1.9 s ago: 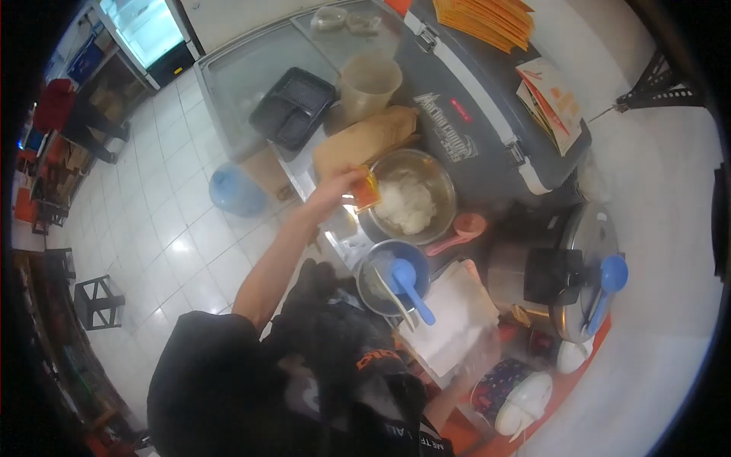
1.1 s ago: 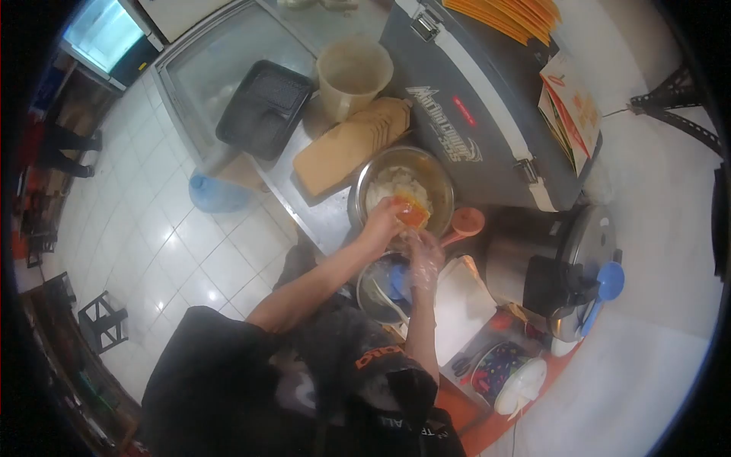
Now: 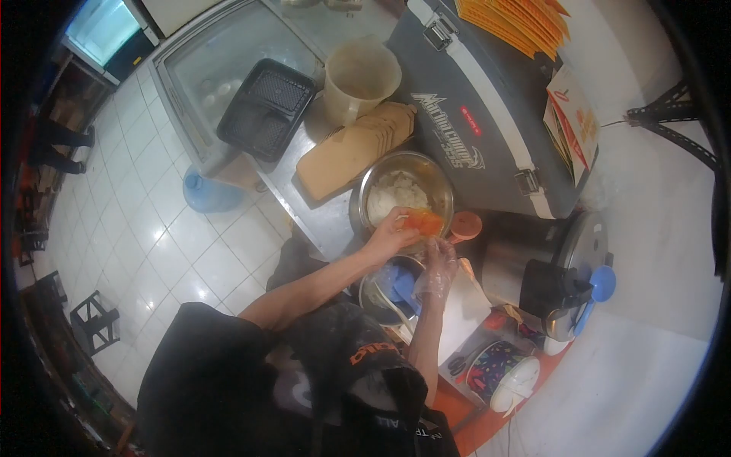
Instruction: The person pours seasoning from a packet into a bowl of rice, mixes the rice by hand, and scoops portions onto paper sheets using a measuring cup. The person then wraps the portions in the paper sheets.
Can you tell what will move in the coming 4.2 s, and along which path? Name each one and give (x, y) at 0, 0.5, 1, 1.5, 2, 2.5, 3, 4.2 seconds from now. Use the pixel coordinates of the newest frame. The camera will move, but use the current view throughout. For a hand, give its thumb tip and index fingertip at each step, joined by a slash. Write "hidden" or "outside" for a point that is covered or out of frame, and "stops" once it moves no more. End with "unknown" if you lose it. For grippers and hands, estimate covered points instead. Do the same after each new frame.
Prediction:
left hand: (417, 232)/(414, 212) (428, 237)/(430, 223) (428, 229)/(434, 224) (430, 225)/(436, 224) (428, 221)/(432, 222) (426, 219)/(431, 221) (428, 215)/(429, 214) (417, 223)/(423, 226)
right hand: (433, 240)/(435, 238) (444, 230)/(444, 228) (441, 212)/(442, 211) (443, 217)/(441, 218) (435, 221)/(432, 226) (431, 223)/(428, 229) (425, 226)/(422, 241) (419, 228)/(418, 241)

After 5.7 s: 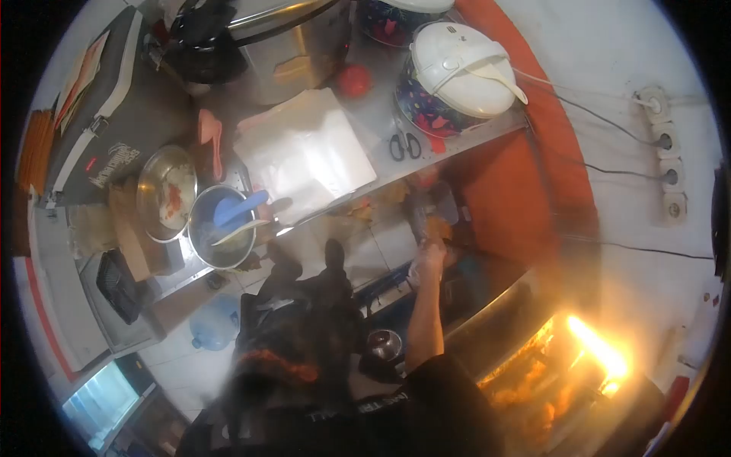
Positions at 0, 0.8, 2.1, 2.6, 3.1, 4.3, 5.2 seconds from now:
orange seasoning packet: hidden hidden (146, 358) (140, 353) (173, 330) (373, 172) (465, 165)
black-handled scissors: (403, 139) (403, 139) (403, 139) (403, 139) (403, 139) (407, 154) (521, 149)
left hand: (234, 352)/(238, 351) (301, 402)/(295, 396) (285, 437)/(286, 434) (212, 411)/(210, 406) (161, 322)/(167, 316) (347, 151)/(351, 155) (444, 139)/(456, 138)
right hand: (431, 232)/(428, 233) (305, 274)/(312, 271) (149, 364)/(143, 350) (142, 353)/(142, 348) (170, 330)/(176, 322) (402, 169)/(406, 157) (486, 161)/(504, 146)

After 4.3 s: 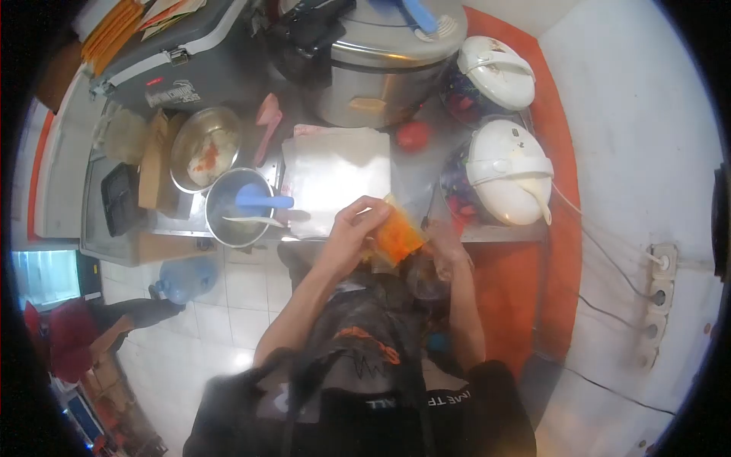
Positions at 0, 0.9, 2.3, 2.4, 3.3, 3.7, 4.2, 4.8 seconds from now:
orange seasoning packet: (396, 234) (473, 261) (495, 269) (495, 274) (497, 310) (495, 308) (485, 311) (392, 249)
black-handled scissors: (428, 224) (526, 266) (491, 311) (492, 313) (500, 328) (500, 325) (499, 324) (437, 260)
left hand: (384, 207)/(386, 211) (466, 232)/(476, 234) (495, 240)/(498, 246) (495, 244)/(497, 248) (509, 293)/(505, 297) (507, 292)/(502, 295) (499, 300)/(496, 301) (387, 217)/(391, 225)
right hand: (419, 236)/(426, 226) (492, 265)/(512, 258) (470, 318)/(473, 320) (471, 318)/(473, 319) (495, 331)/(486, 325) (489, 329)/(482, 327) (495, 327)/(488, 326) (424, 275)/(433, 272)

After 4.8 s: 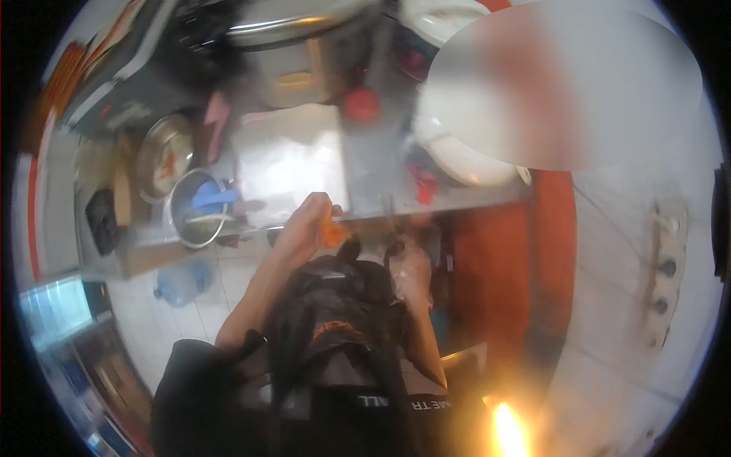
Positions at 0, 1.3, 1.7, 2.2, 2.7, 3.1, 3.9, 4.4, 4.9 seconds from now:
orange seasoning packet: (331, 230) (147, 176) (150, 172) (159, 162) (158, 160) (160, 157) (152, 155) (183, 135) (410, 276)
black-handled scissors: (394, 234) hidden hidden hidden hidden hidden hidden hidden (408, 210)
left hand: (320, 195)/(328, 203) (146, 188)/(150, 177) (153, 181)/(158, 173) (156, 169)/(166, 164) (156, 165)/(165, 160) (166, 154)/(175, 150) (130, 183)/(149, 177) (104, 237)/(111, 224) (162, 286)/(165, 284)
right hand: (383, 252)/(396, 248) (143, 182)/(155, 179) (147, 169)/(155, 169) (159, 158)/(168, 162) (150, 160)/(163, 166) (143, 159)/(162, 164) (167, 150)/(176, 154) (184, 145)/(187, 149) (401, 281)/(400, 282)

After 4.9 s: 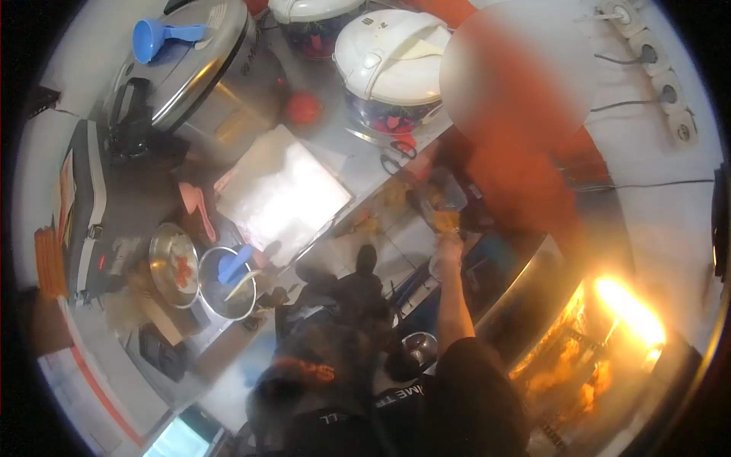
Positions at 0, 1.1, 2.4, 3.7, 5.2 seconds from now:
cooked rice: (180, 268) (180, 268) (175, 291) (194, 271) (177, 289)
left hand: (242, 372)/(245, 369) (242, 380)/(237, 380) (185, 319)/(185, 316) stops
right hand: (440, 231)/(440, 233) (181, 289)/(172, 269) (178, 298)/(170, 294) (202, 276)/(191, 268) (178, 305)/(178, 302)

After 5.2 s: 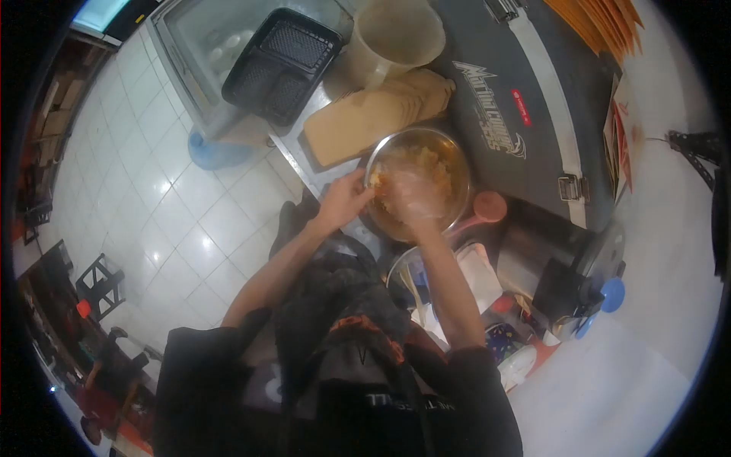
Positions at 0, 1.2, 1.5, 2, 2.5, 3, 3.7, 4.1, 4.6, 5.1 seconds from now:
right hand: (393, 184)/(391, 172) (407, 176)/(408, 164) (424, 205)/(424, 186) (409, 211)/(420, 193) (412, 198)/(415, 180) (416, 192)/(418, 173) (394, 185)/(392, 178) (409, 178)/(411, 183) (401, 207)/(396, 197) (394, 184)/(394, 174)

